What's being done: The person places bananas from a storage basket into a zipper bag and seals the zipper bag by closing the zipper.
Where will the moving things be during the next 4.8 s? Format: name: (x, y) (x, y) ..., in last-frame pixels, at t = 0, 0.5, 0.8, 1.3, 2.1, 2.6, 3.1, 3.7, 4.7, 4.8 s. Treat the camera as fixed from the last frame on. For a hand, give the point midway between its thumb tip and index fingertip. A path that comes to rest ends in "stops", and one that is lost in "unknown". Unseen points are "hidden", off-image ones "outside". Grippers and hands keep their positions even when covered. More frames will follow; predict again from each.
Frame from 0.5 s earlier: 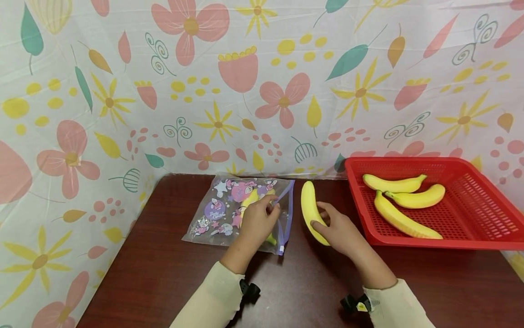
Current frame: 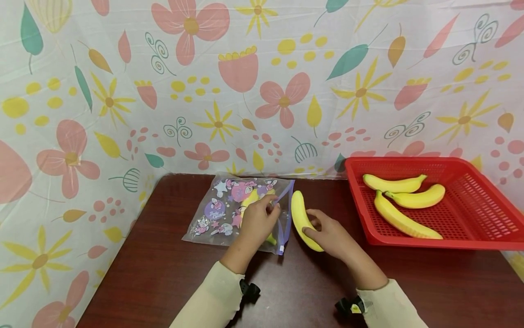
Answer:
yellow banana: (301, 222) (292, 226) (289, 226) (287, 225) (281, 223) (278, 221) (273, 219) (259, 211) (252, 208) (252, 208)
right hand: (313, 220) (304, 224) (300, 222) (295, 219) (291, 215) (290, 216) (289, 222) (286, 224) (282, 229) (283, 228)

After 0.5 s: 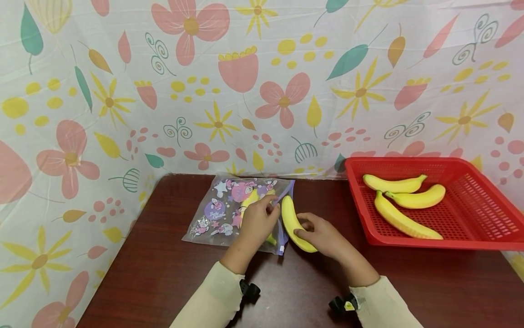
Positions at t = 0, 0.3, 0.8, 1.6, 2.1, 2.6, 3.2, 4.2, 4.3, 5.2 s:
yellow banana: (292, 226) (289, 227) (287, 226) (281, 223) (278, 221) (273, 220) (259, 212) (252, 208) stops
right hand: (304, 224) (300, 223) (295, 219) (291, 216) (290, 217) (289, 222) (286, 224) (282, 229) (283, 229) (295, 215)

